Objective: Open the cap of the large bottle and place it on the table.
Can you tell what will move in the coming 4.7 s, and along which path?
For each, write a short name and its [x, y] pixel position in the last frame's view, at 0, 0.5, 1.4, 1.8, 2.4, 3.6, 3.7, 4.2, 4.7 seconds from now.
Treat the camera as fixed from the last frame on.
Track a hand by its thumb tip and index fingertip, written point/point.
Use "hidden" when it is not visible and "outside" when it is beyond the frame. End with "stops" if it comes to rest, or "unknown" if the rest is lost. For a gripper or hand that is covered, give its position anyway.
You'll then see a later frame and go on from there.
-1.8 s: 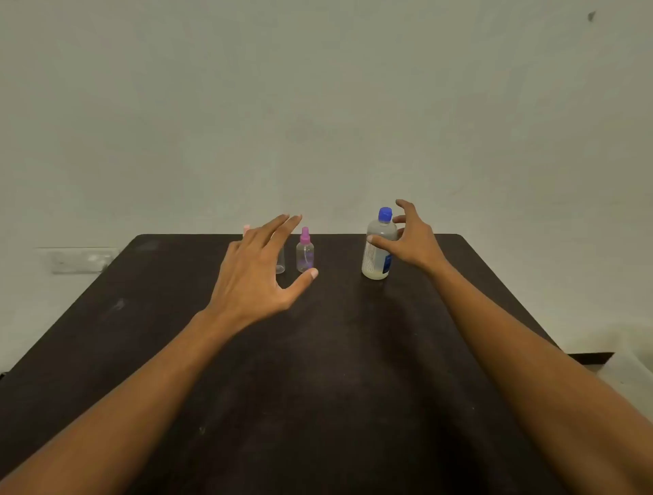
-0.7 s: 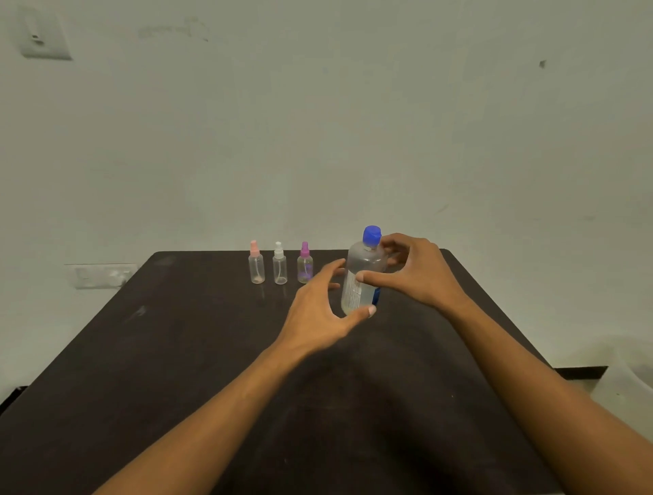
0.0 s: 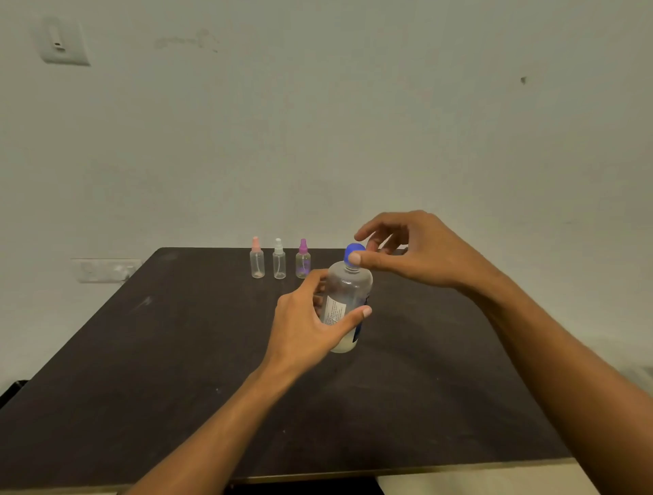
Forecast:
large clear labeled bottle: [346, 305] [341, 313] [338, 312] [339, 313] [344, 317] [372, 303] [376, 298] [386, 289] [391, 288]
blue bottle cap: [355, 252] [349, 263] [343, 259] [344, 260] [353, 265] [424, 267] [425, 273] [427, 288] [423, 295]
left hand: [369, 309]/[337, 270] [361, 318]/[329, 276] [357, 314]/[325, 276] [358, 314]/[326, 277] [363, 318]/[334, 279] [392, 303]/[364, 279] [397, 299]/[367, 276] [405, 291]/[378, 274] [411, 293]/[383, 273]
right hand: [356, 252]/[357, 236] [350, 267]/[339, 258] [325, 259]/[334, 256] [328, 261]/[320, 243] [354, 270]/[337, 262] [426, 267]/[428, 261] [427, 275]/[429, 269] [427, 294]/[430, 280] [423, 299]/[426, 286]

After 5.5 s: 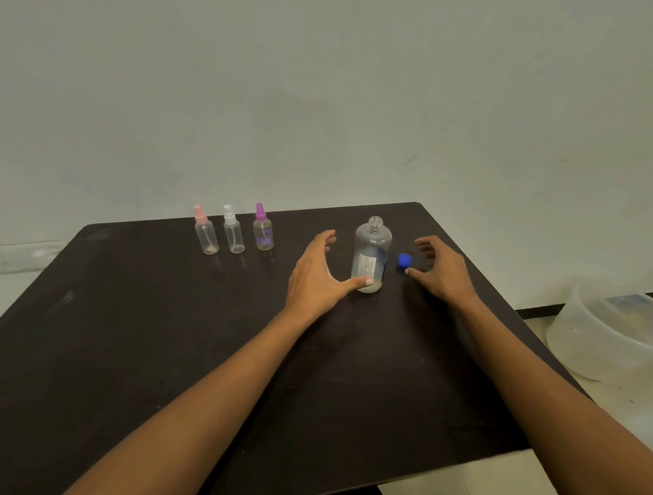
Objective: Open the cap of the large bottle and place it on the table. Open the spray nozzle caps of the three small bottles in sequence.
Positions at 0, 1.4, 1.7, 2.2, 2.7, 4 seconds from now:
small clear bottle with purple marking: [263, 235] [264, 235] [264, 236] [249, 249] [245, 288] [239, 310]
purple spray nozzle: [260, 211] [261, 212] [262, 212] [251, 215] [242, 253] [231, 277]
left hand: [369, 281]/[329, 230] [229, 295]/[207, 258] [223, 293]/[203, 260] [251, 290]/[220, 247] [256, 305]/[234, 268] [252, 329]/[225, 288]
right hand: [407, 269]/[418, 242] [251, 241]/[268, 218] [255, 239]/[266, 221] [239, 256]/[247, 229] [230, 301]/[238, 263] [233, 299]/[225, 286]

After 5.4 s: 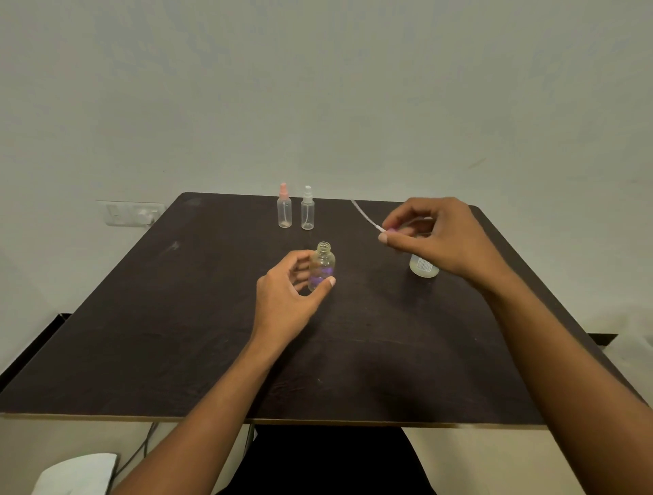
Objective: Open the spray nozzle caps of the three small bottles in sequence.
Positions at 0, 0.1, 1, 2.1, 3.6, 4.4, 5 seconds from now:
small clear bottle with purple marking: [322, 266] [327, 266] [345, 268] stops
purple spray nozzle: [392, 233] [394, 242] [375, 292] [363, 284] [367, 293] stops
left hand: [334, 282]/[322, 255] [339, 280]/[326, 253] [354, 283]/[345, 261] [352, 284]/[340, 259] [299, 232]/[290, 213] [308, 225]/[296, 209] [312, 222]/[299, 211]
right hand: [386, 239]/[390, 231] [389, 245]/[396, 239] [365, 285]/[371, 283] [359, 277]/[363, 284] [336, 202]/[340, 199] [306, 203]/[311, 198] [302, 206]/[310, 203]

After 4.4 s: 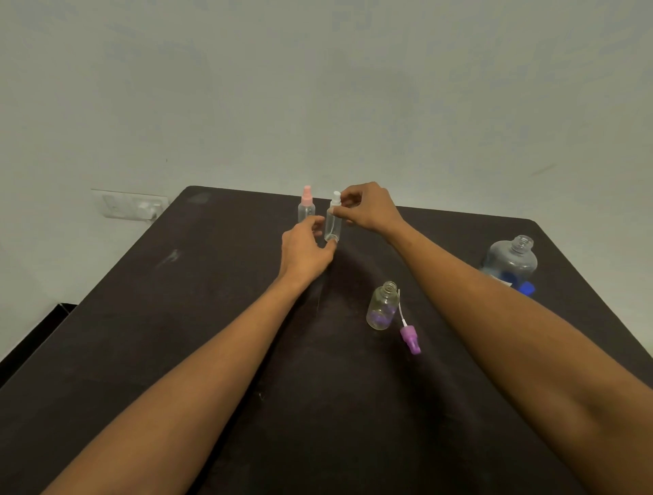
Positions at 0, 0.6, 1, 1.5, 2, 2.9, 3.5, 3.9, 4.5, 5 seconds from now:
small slim clear bottle: [333, 225] [333, 237] [312, 252] [308, 285] [301, 307] [295, 311] [297, 317] [292, 322] [276, 314] [307, 300]
white spray nozzle: [336, 199] [339, 208] [317, 209] [314, 235] [317, 263] [306, 260] [312, 273] [321, 260] [369, 343] [335, 339]
left hand: [336, 240]/[321, 218] [343, 241]/[327, 225] [326, 257]/[302, 229] [323, 288]/[301, 253] [314, 315]/[293, 270] [309, 319]/[288, 280] [310, 327]/[294, 292] [304, 335]/[291, 302] [285, 322]/[271, 299] [318, 311]/[305, 284]
right hand: [334, 212]/[339, 205] [333, 221]/[342, 216] [304, 224]/[325, 224] [294, 250]/[313, 239] [284, 280]/[317, 272] [279, 283]/[289, 269] [313, 290]/[294, 282] [323, 279]/[300, 270] [353, 338]/[371, 331] [323, 336]/[334, 322]

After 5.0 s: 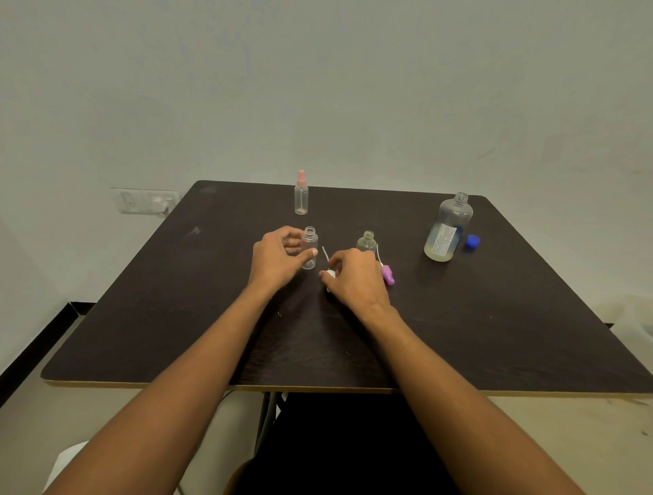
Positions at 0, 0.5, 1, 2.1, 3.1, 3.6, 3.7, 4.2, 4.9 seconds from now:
small clear bottle: [301, 200] [301, 200] [301, 200] [301, 200] [300, 196] [289, 183] [290, 196] [298, 225] [283, 240]
pink spray nozzle: [301, 178] [301, 178] [301, 178] [301, 178] [303, 171] [295, 145] [293, 159] [310, 183] [297, 190]
left hand: [317, 254]/[306, 237] [318, 261]/[308, 242] [321, 262]/[308, 240] [296, 196]/[286, 183] [307, 194]/[298, 184] [302, 175]/[287, 164] [303, 187]/[290, 174] [316, 222]/[300, 203] [298, 241]/[284, 215]
right hand: [322, 272]/[329, 264] [321, 271]/[331, 263] [320, 270]/[333, 262] [324, 179]/[328, 171] [300, 177]/[305, 174] [283, 156]/[296, 153] [291, 170]/[292, 165] [306, 197]/[306, 195] [300, 202]/[282, 198]

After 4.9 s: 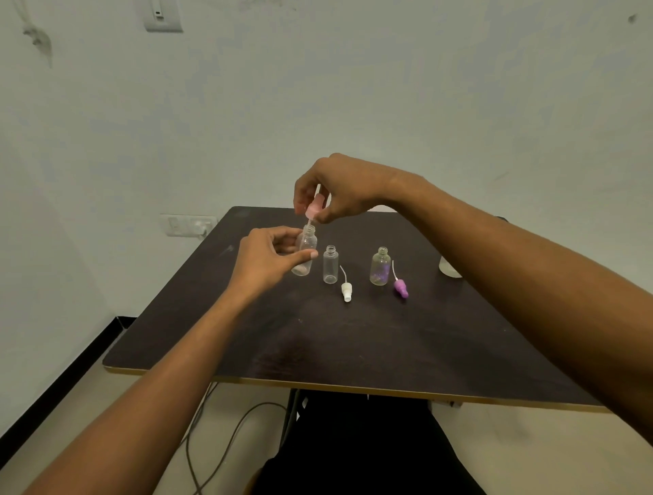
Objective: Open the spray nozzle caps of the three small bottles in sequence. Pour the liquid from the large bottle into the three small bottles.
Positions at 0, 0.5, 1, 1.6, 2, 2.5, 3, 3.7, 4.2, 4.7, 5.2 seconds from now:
large clear labeled bottle: [450, 265] [450, 265] [450, 265] [450, 265] [450, 265] [450, 265] [450, 265] [450, 265] [450, 265] [450, 265] [473, 235]
small clear bottle: [304, 252] [282, 261] [280, 260] [282, 264] stops
pink spray nozzle: [315, 207] [333, 209] [309, 278] [300, 291] [299, 291] [298, 291] [298, 298] stops
left hand: [317, 252]/[306, 231] [294, 265]/[283, 246] [289, 263]/[277, 246] [291, 268]/[279, 251] [291, 273]/[281, 257] [289, 276]/[278, 255] [285, 273]/[268, 247] [351, 244]/[342, 213] [394, 260]/[379, 232] [395, 266]/[371, 238] [391, 270]/[377, 251]
right hand: [318, 217]/[303, 214] [330, 216]/[326, 210] [301, 282]/[310, 278] [292, 291]/[304, 285] [290, 290]/[302, 285] [286, 289]/[303, 285] [287, 280]/[308, 277] [459, 237]/[460, 230] [481, 247]/[486, 239] [461, 246]/[491, 222] [451, 250]/[470, 229]

